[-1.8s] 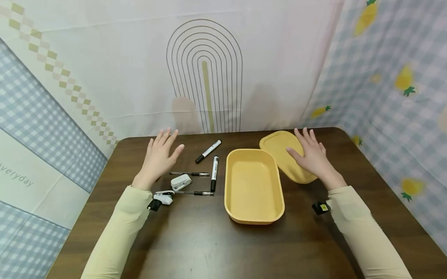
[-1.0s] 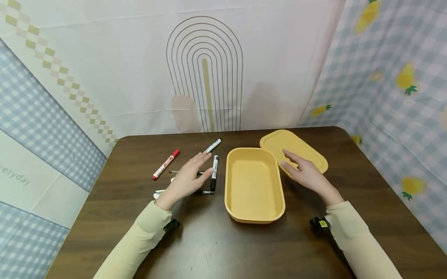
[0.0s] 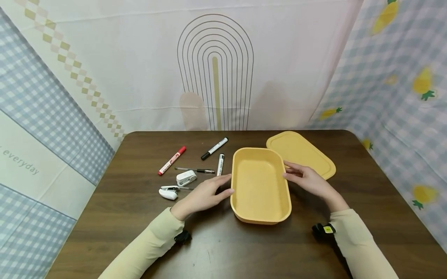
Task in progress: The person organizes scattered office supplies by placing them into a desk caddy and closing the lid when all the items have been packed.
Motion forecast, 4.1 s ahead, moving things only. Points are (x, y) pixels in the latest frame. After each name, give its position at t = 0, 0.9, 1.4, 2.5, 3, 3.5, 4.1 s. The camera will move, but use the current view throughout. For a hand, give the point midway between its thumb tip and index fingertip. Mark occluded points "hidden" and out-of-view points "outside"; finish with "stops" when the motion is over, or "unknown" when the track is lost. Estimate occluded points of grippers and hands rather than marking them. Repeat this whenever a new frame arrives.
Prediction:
left hand: (235, 181) (237, 181) (223, 179) (188, 171) (189, 177) stops

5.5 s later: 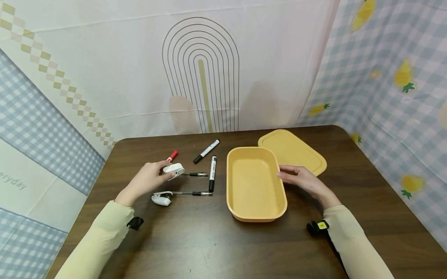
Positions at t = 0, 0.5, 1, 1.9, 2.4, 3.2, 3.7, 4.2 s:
white boxy mini stapler: (174, 170) (166, 161) (162, 149) (164, 145) (170, 145) (191, 144) (209, 139) (231, 132)
left hand: (175, 170) (168, 162) (164, 151) (165, 146) (172, 145) (196, 142) (213, 136) (235, 131)

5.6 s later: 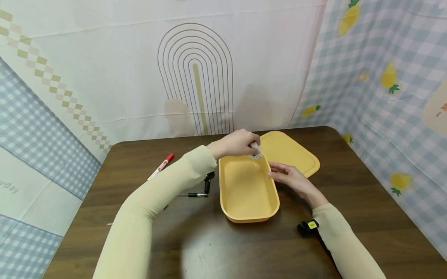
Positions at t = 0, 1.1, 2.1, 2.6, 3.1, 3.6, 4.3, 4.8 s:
white boxy mini stapler: (255, 150) (252, 164) (246, 169) stops
left hand: (261, 149) (258, 163) (257, 159) (254, 156) (244, 150) (230, 142) (218, 137) (211, 141)

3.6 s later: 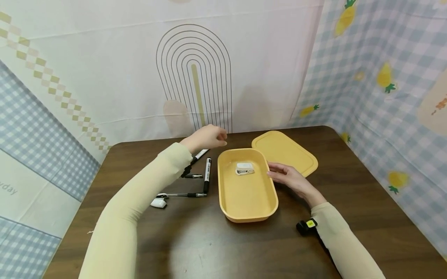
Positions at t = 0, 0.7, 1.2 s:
left hand: (229, 141) (217, 137) (210, 141)

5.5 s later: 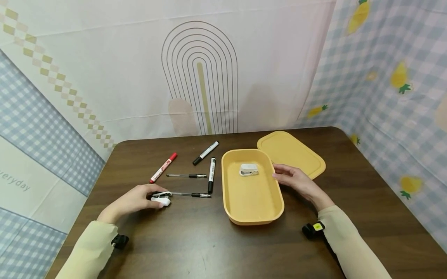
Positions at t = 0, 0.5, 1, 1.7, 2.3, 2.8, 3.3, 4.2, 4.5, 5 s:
white rounded mini stapler: (161, 199) (161, 199) (163, 198) (159, 184) (157, 167) (172, 156) (182, 148) (215, 148) (223, 150) (239, 159)
left hand: (168, 200) (167, 200) (171, 198) (165, 184) (163, 168) (178, 157) (187, 150) (219, 152) (229, 153) (243, 161)

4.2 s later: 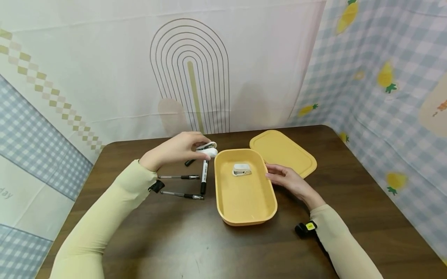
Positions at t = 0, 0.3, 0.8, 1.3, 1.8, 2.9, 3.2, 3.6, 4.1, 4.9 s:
white rounded mini stapler: (207, 150) (216, 151) (232, 159) (240, 173) (245, 182) (246, 187) (246, 186) (247, 184) stops
left hand: (212, 153) (222, 154) (237, 162) (245, 174) (249, 183) (250, 188) (250, 187) (251, 185) (251, 178) (247, 164)

